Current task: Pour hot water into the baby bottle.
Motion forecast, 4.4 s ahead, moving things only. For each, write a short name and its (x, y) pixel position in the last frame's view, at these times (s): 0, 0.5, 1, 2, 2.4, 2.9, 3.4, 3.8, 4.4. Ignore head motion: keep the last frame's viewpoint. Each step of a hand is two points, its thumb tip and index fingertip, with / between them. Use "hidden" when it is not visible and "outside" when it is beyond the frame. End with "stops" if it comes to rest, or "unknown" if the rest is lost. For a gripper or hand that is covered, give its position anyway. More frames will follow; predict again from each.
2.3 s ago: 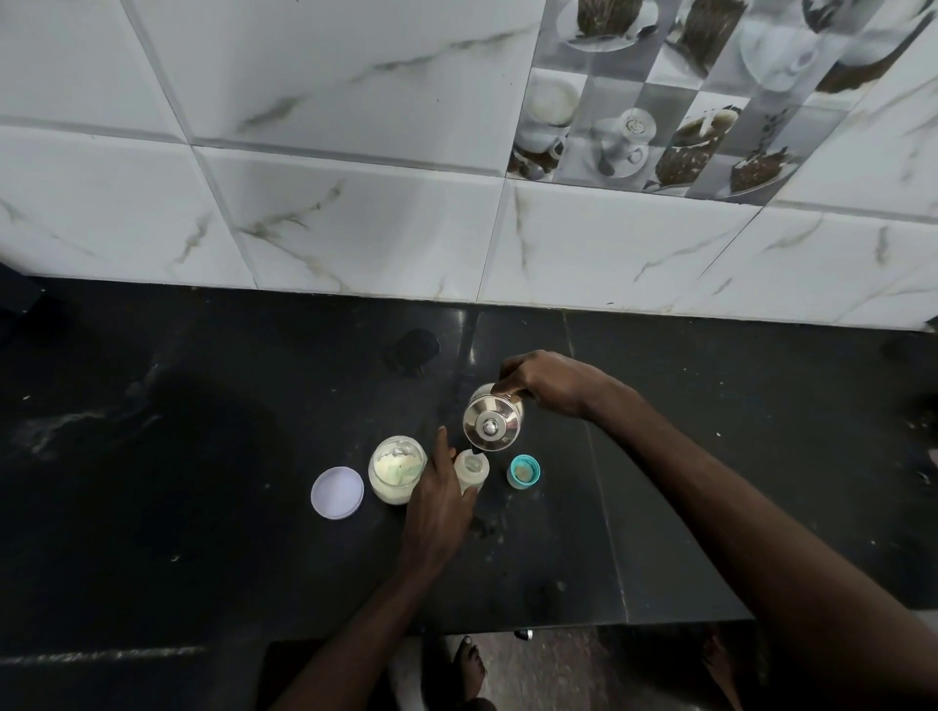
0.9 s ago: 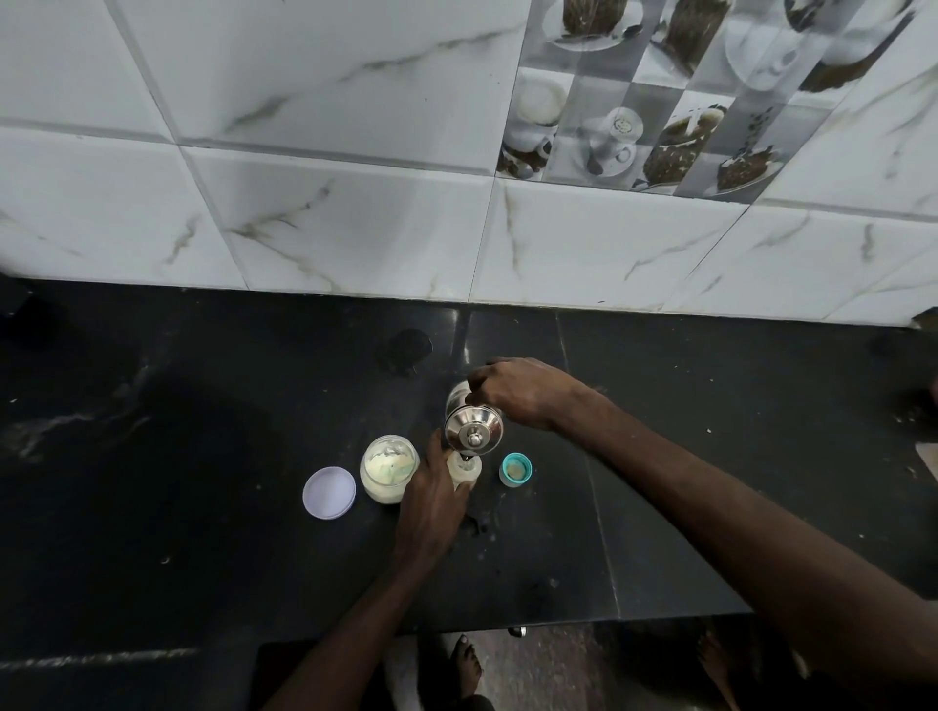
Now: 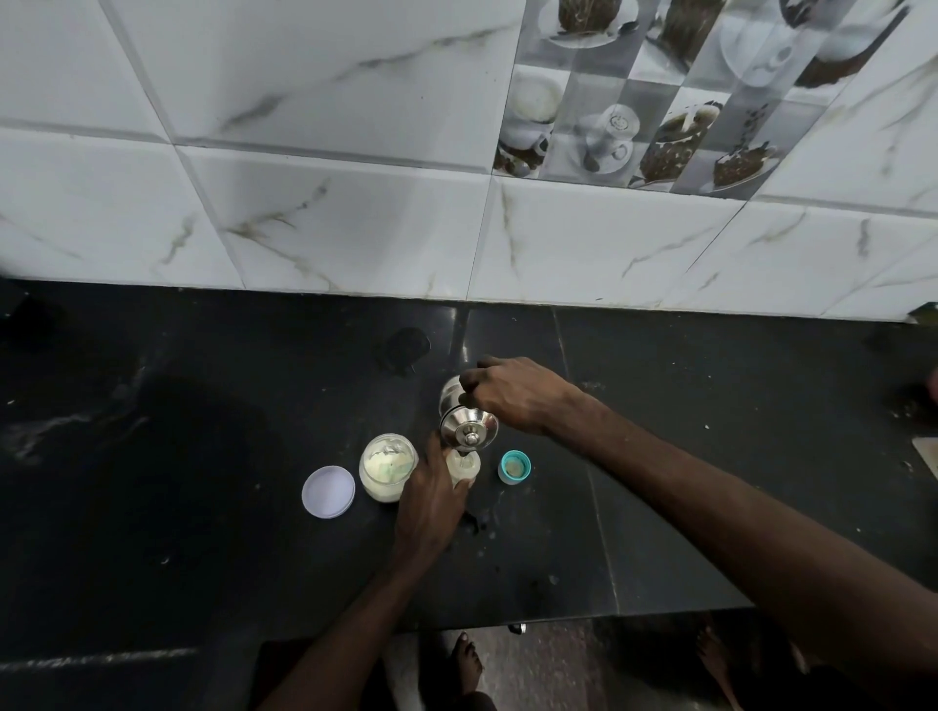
right hand: (481, 405)/(470, 398) (480, 404)/(478, 403) (480, 410)/(478, 405) (477, 408)/(478, 408) (473, 409)/(477, 409) (477, 410)/(481, 409) (488, 411)/(484, 406) (486, 399)/(475, 395) (508, 388)/(482, 386)

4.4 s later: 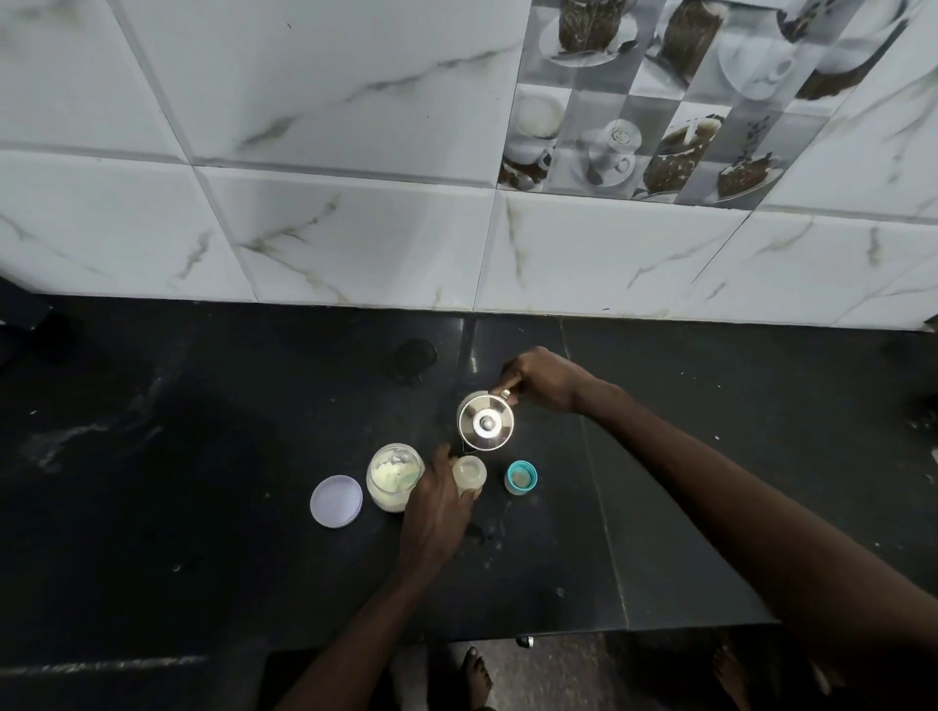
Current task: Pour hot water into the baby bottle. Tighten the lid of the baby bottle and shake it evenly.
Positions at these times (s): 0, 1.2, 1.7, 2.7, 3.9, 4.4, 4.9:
small steel pot with lid and handle: (487, 421) (425, 344) stops
teal screw ring with nipple: (522, 476) (522, 476) (522, 476) (522, 476) (507, 450) (486, 446) (472, 466)
clear plastic bottle cap: hidden hidden hidden hidden (498, 451) (476, 430) (480, 456)
left hand: (471, 495)/(449, 448) (472, 492)/(462, 460) (473, 493)/(461, 457) (474, 491)/(463, 457) (469, 495)/(466, 465) stops
right hand: (513, 398)/(488, 396) (466, 355)/(447, 347) (462, 354)/(441, 346) (468, 360)/(474, 355) (491, 455)/(511, 442) (480, 448)/(496, 434) (476, 481)/(483, 442)

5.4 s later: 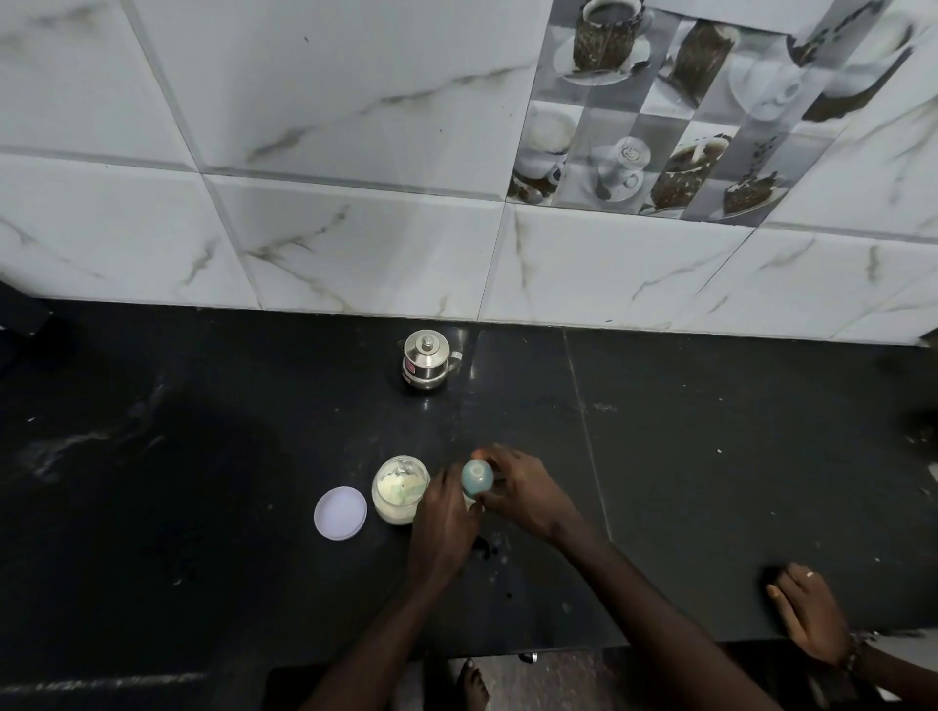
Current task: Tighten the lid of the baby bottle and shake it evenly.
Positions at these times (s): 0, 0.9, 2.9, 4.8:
left hand: (476, 503)/(472, 483) (480, 508)/(462, 462) (484, 506)/(464, 467) (473, 510)/(474, 477)
right hand: (480, 498)/(475, 461) (485, 502)/(469, 448) (487, 484)/(500, 475) (477, 514)/(481, 464)

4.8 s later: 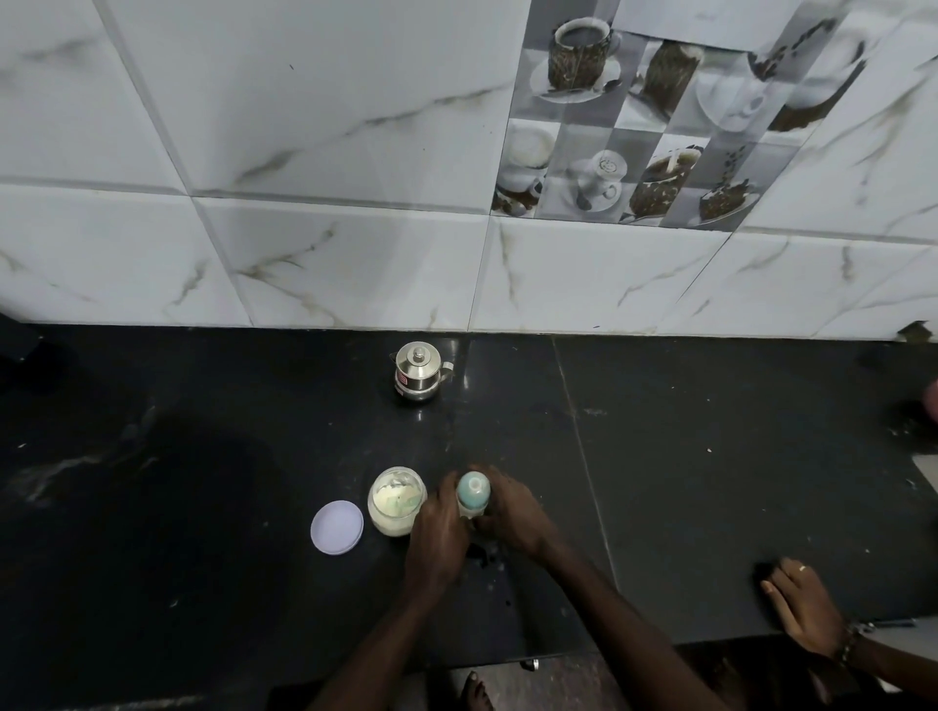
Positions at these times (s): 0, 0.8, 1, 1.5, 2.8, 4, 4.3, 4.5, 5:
clear baby bottle: (472, 509) (482, 495) (484, 499) (490, 522) (502, 484) (506, 472) (515, 469) (498, 499) (495, 511)
teal screw ring with nipple: (473, 495) (500, 461) (503, 463) (508, 479) (532, 452) (534, 442) (546, 444) (522, 465) (512, 469)
clear plastic bottle cap: (473, 485) (507, 443) (508, 445) (514, 462) (542, 434) (543, 424) (557, 427) (530, 447) (518, 451)
left hand: (468, 519)/(468, 486) (454, 517)/(448, 459) (452, 523)/(450, 461) (447, 523)/(450, 459) (439, 526)/(451, 462) (465, 513)/(458, 459) (447, 521)/(455, 459) (456, 520)/(462, 459) (447, 524)/(456, 460)
right hand: (473, 523)/(475, 472) (485, 478)/(525, 421) (488, 478)/(522, 428) (493, 491)/(525, 444) (505, 474)/(546, 421) (510, 467)/(547, 412) (518, 467)/(561, 419) (506, 480)/(540, 434) (498, 487)/(528, 435)

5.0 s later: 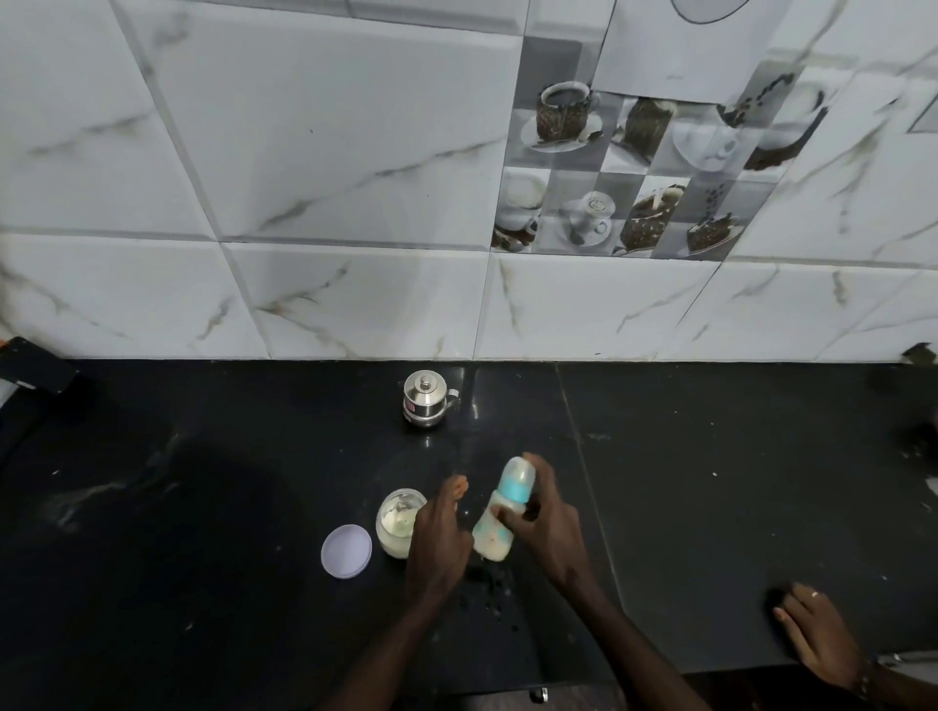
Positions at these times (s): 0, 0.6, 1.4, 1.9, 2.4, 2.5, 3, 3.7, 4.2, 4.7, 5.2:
clear baby bottle: (497, 531) (505, 525) (502, 509) (495, 519) stops
teal screw ring with nipple: (513, 490) (523, 484) (509, 474) (503, 491) (499, 491) (498, 493) (504, 507) (500, 498) (504, 491) (505, 494) (500, 498)
clear plastic bottle cap: (519, 472) (527, 468) (511, 455) (504, 475) (503, 478) (505, 481) (512, 495) (518, 469) (538, 457) (520, 487) (515, 487)
left hand: (452, 546)/(461, 483) (451, 520)/(458, 478) (495, 510)/(496, 484) (512, 531)/(499, 498) (511, 519)/(498, 485) (506, 518)/(498, 485) (509, 534)/(508, 500) (510, 527)/(502, 494) (511, 528)/(504, 480) stops
right hand: (500, 508)/(528, 457) (506, 500)/(535, 456) (497, 498)/(515, 439) (488, 504)/(500, 438) (501, 510)/(488, 463) (504, 505)/(489, 467) (517, 503)/(494, 490) (521, 490)/(501, 458) (523, 479)/(518, 451) (516, 514)/(487, 470) (523, 507)/(497, 488)

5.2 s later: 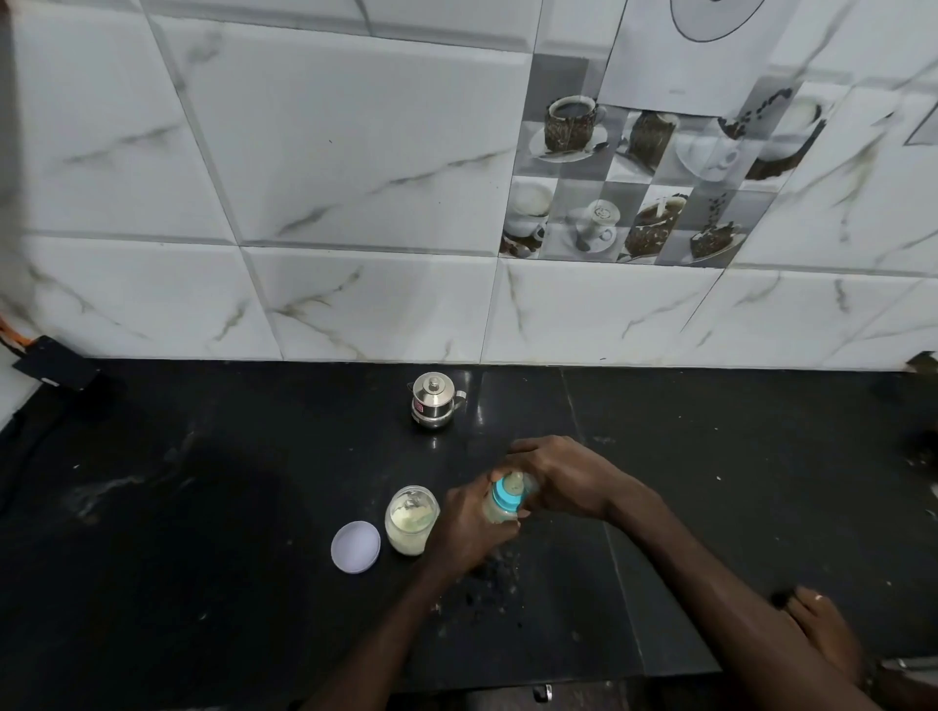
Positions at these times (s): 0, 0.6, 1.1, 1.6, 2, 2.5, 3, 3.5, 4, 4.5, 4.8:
teal screw ring with nipple: (507, 493) (500, 511) (502, 516) (496, 508) (498, 513) (501, 513) (495, 509) (494, 504) (495, 511) (502, 516) (497, 506)
clear plastic bottle cap: (522, 482) hidden hidden hidden hidden hidden hidden hidden hidden (527, 510) (503, 495)
left hand: (521, 524)/(510, 482) (517, 544)/(507, 509) (510, 541)/(496, 516) (506, 539)/(506, 515) (509, 539)/(502, 514) stops
right hand: (529, 501)/(505, 483) (515, 521)/(487, 490) (508, 516)/(489, 508) (499, 514)/(502, 493) (508, 513)/(489, 496) (518, 510)/(486, 496) (506, 520)/(504, 500) (504, 502)/(518, 496) (508, 511)/(505, 492) (497, 502)/(518, 494) (499, 510)/(497, 480)

